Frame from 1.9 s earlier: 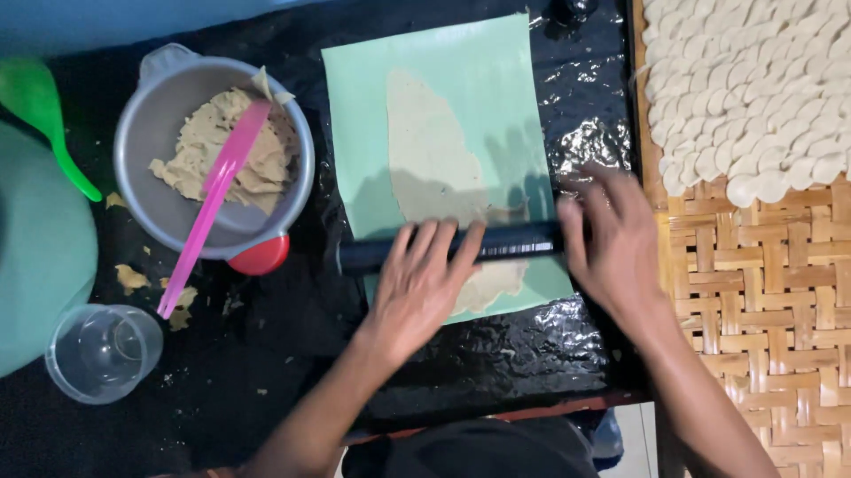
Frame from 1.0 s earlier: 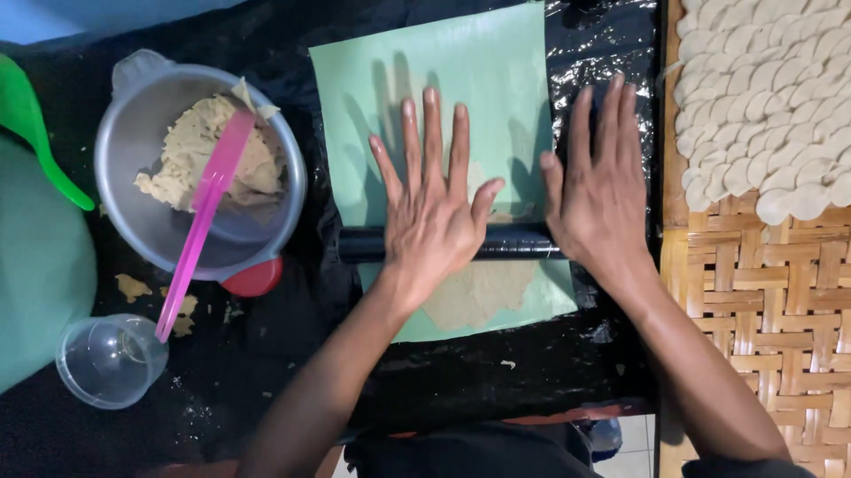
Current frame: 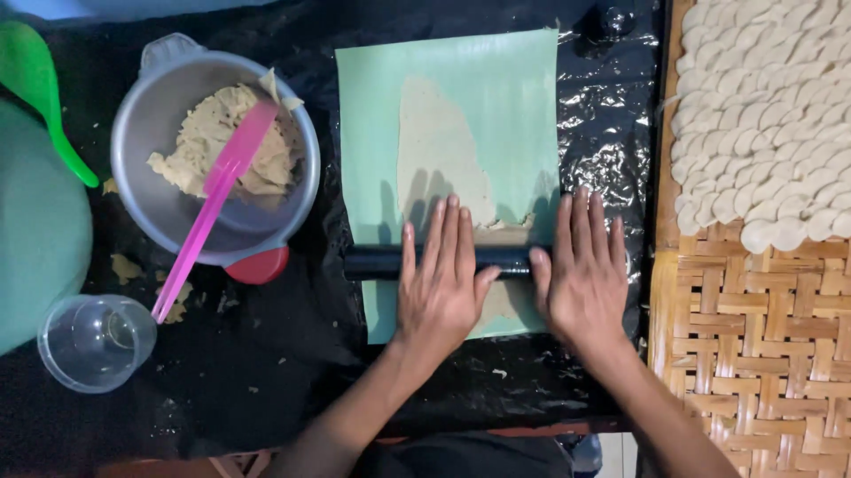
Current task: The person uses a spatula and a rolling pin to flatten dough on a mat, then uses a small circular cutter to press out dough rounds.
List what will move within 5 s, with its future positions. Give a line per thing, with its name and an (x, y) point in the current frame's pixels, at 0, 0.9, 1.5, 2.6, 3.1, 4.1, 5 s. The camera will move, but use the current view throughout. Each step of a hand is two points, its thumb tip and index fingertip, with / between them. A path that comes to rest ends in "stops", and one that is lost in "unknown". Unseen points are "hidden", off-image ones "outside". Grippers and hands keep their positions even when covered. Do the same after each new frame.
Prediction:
black rolling pin: (487, 262) (492, 230) (489, 273) (487, 203) (498, 236) (489, 235) (511, 180)
left hand: (495, 270)/(463, 210) (500, 194)/(486, 160) (484, 301)/(475, 252) (508, 129)/(459, 50) (485, 265)/(491, 215) (487, 249)/(467, 181) (485, 205)/(487, 157)
right hand: (534, 247)/(568, 193) (529, 115)/(541, 57) (567, 219)/(578, 174) (536, 119)/(564, 57) (558, 130)/(562, 96) (538, 249)/(577, 192) (620, 75)/(623, 61)

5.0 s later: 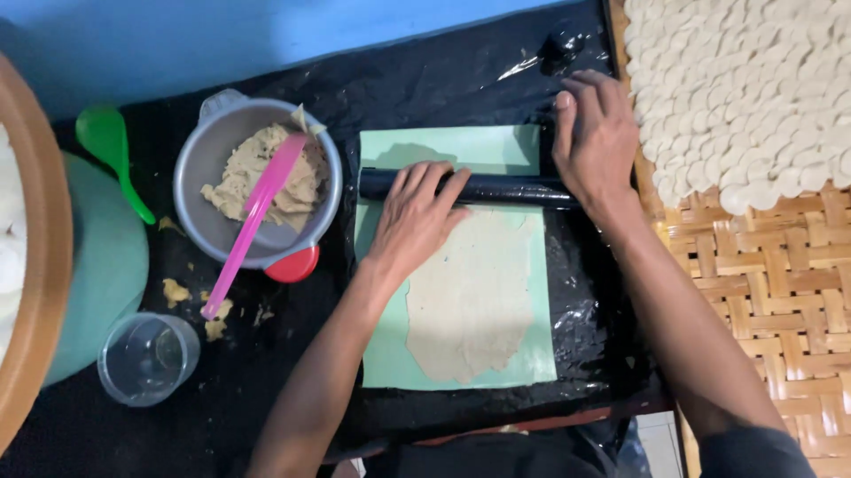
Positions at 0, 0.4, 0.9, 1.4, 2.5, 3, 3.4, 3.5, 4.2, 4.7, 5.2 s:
black rolling pin: (487, 190) (466, 264) (477, 308) (475, 269) (488, 339) (484, 299) (484, 283) (486, 280) (497, 254) (480, 208) (358, 225)
light green mat: (453, 256) (453, 256) (453, 256) (453, 256) (453, 256) (453, 256) (457, 240) (463, 239) (466, 252) (466, 252) (474, 270)
flattened dough sheet: (465, 272) (465, 272) (465, 272) (465, 272) (465, 272) (465, 272) (473, 252) (477, 253) (482, 270) (482, 270) (487, 286)
left hand: (467, 213)/(464, 170) (449, 281)/(440, 243) (479, 311)/(446, 252) (476, 240)/(437, 182) (466, 394)/(462, 346) (445, 326)/(440, 279) (441, 326)/(428, 278) (441, 325)/(428, 277) (479, 247)/(460, 190) (472, 239)/(461, 191) (365, 279)/(323, 260)
right hand: (565, 96)/(567, 86) (519, 263)/(528, 228) (507, 302)/(530, 250) (502, 219)/(535, 167) (528, 378)/(546, 334) (527, 325)/(548, 291) (555, 344)/(557, 316) (564, 343)/(565, 316) (545, 248)/(566, 198) (533, 106)/(557, 61) (568, 153)/(568, 137)

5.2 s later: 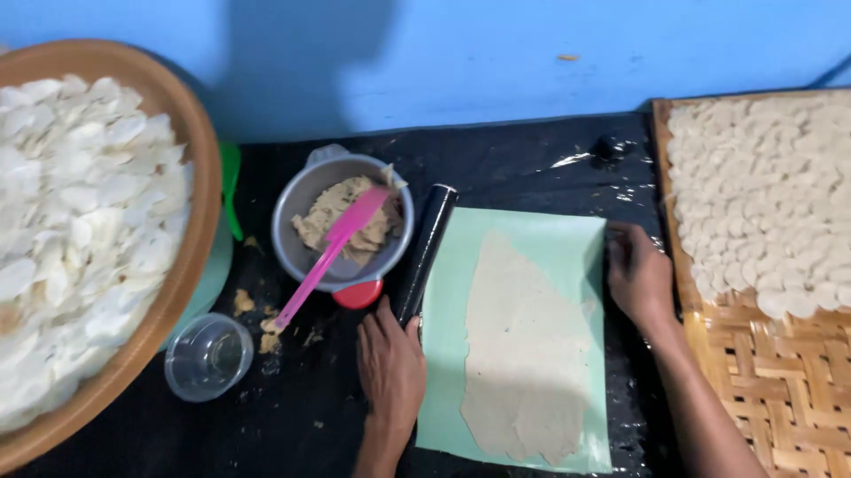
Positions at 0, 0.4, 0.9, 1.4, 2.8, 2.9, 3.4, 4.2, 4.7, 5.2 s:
black rolling pin: (418, 272) (408, 289) stops
light green mat: (513, 335) (537, 324) (526, 301) (526, 301) (526, 301) (526, 301) (526, 301) (526, 301) (510, 285) (561, 288)
flattened dough sheet: (524, 352) (542, 341) (529, 316) (529, 316) (529, 316) (529, 316) (529, 316) (529, 316) (510, 300) (566, 304)
pink spatula: (330, 255) (330, 255) (341, 216) (310, 202) (322, 214) (325, 218) (344, 218) (353, 225) (408, 353) (443, 358)
small lump of dough: hidden hidden hidden hidden hidden hidden hidden (385, 145) (428, 280) (497, 299)
left hand: (416, 321)/(383, 296) (368, 290)/(350, 267) (345, 228)/(344, 190) (317, 207)/(331, 186) (325, 198)/(327, 200) (332, 188)/(331, 202) (356, 186)/(353, 202) (346, 193)/(351, 209) (406, 340)/(403, 339) (452, 349)/(454, 333)
right hand: (614, 243)/(614, 229) (639, 227)/(645, 218) (447, 227)/(449, 199) (430, 211)/(437, 184) (401, 209)/(417, 164) (400, 212)/(416, 167) (402, 212)/(417, 167) (401, 209)/(422, 166) (606, 201)/(621, 181) (624, 178)/(635, 172)

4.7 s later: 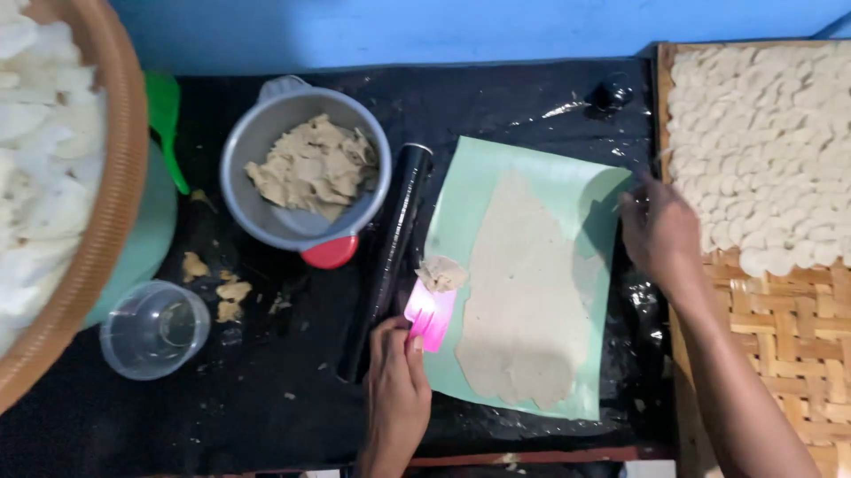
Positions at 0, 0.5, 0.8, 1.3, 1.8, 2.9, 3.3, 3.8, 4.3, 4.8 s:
black rolling pin: (384, 263) (384, 263) (384, 263) (384, 263) (384, 263) (395, 247) (427, 252) (512, 340) (513, 311) (508, 281)
light green mat: (524, 279) (571, 281) (564, 258) (558, 254) (560, 258) (559, 266) (560, 254) stops
flattened dough sheet: (525, 295) (576, 298) (568, 277) (567, 278) (566, 281) (564, 284) (563, 270) stops
pink spatula: (415, 348) (450, 353) (456, 364) (418, 377) (439, 387) (285, 165) stops
small lump of dough: (440, 274) (512, 293) (539, 318) (527, 325) (527, 314) (494, 297) stops
left hand: (418, 336)/(414, 336) (465, 346)/(466, 329) (455, 381)/(490, 329) (434, 387)/(468, 334) (468, 395)/(493, 341) (393, 274)/(370, 256) (410, 309)/(380, 270) (475, 340)/(490, 290) (505, 266)/(484, 216) (485, 286)/(476, 245)
right hand: (626, 193)/(641, 172) (638, 168)/(649, 162) (633, 154)/(644, 149) (631, 158)/(639, 156) (635, 163)/(642, 158) (650, 179)/(657, 176) (640, 226)/(651, 205) (532, 330)/(548, 281) (530, 252)/(553, 210) (549, 183)/(573, 154)

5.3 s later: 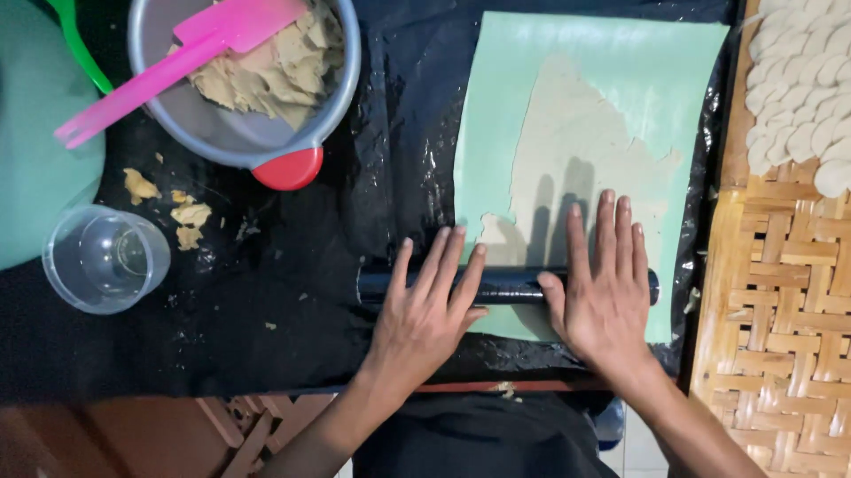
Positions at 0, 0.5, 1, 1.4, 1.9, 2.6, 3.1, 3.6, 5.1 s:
black rolling pin: (508, 287) (510, 322) (522, 284) (523, 272) (531, 223) (534, 292) (534, 265) (523, 306) (536, 296)
left hand: (488, 311)/(480, 251) (453, 366)/(474, 323) (480, 308)/(482, 263) (505, 278)/(472, 215) (514, 141)/(464, 66) (489, 317)/(472, 275) (493, 239)/(458, 175) (480, 327)/(459, 272) (496, 296)/(457, 239)
right hand: (539, 269)/(578, 206) (537, 359)/(571, 309) (553, 302)/(573, 249) (544, 262)/(572, 198) (582, 91)/(635, 23) (571, 245)/(595, 191) (548, 197)/(595, 139) (542, 298)/(581, 245) (536, 285)/(566, 224)

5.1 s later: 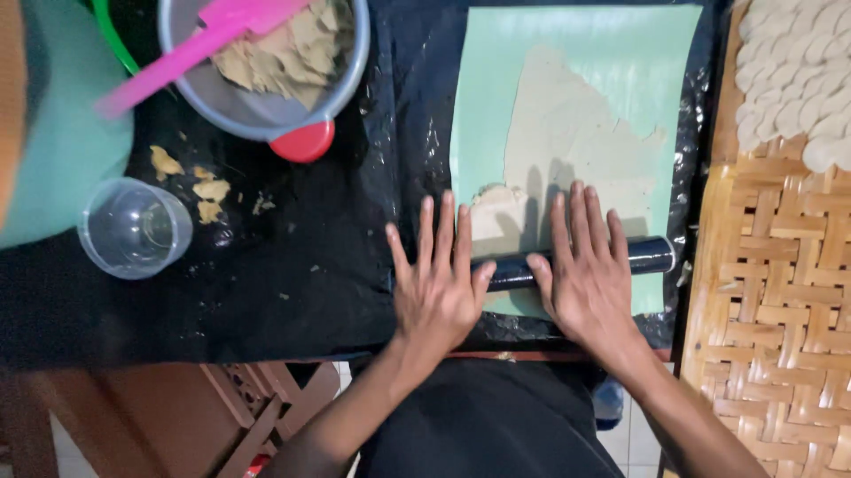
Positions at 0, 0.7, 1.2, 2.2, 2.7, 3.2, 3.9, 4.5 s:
black rolling pin: (532, 270) (530, 273) (529, 233) (524, 188) (526, 276) (529, 268) (523, 245) (527, 236)
left hand: (492, 264)/(454, 208) (493, 298)/(484, 255) (509, 242)/(474, 183) (491, 221)/(488, 169) (490, 306)/(482, 262) (508, 274)/(472, 221) (502, 238)/(475, 184) (515, 245)/(478, 186)
right hand: (531, 254)/(559, 195) (546, 264)/(580, 210) (536, 234)/(571, 177) (540, 60)/(560, 32) (554, 263)/(568, 214) (531, 255)/(558, 199) (544, 198)/(576, 148) (541, 249)/(571, 191)

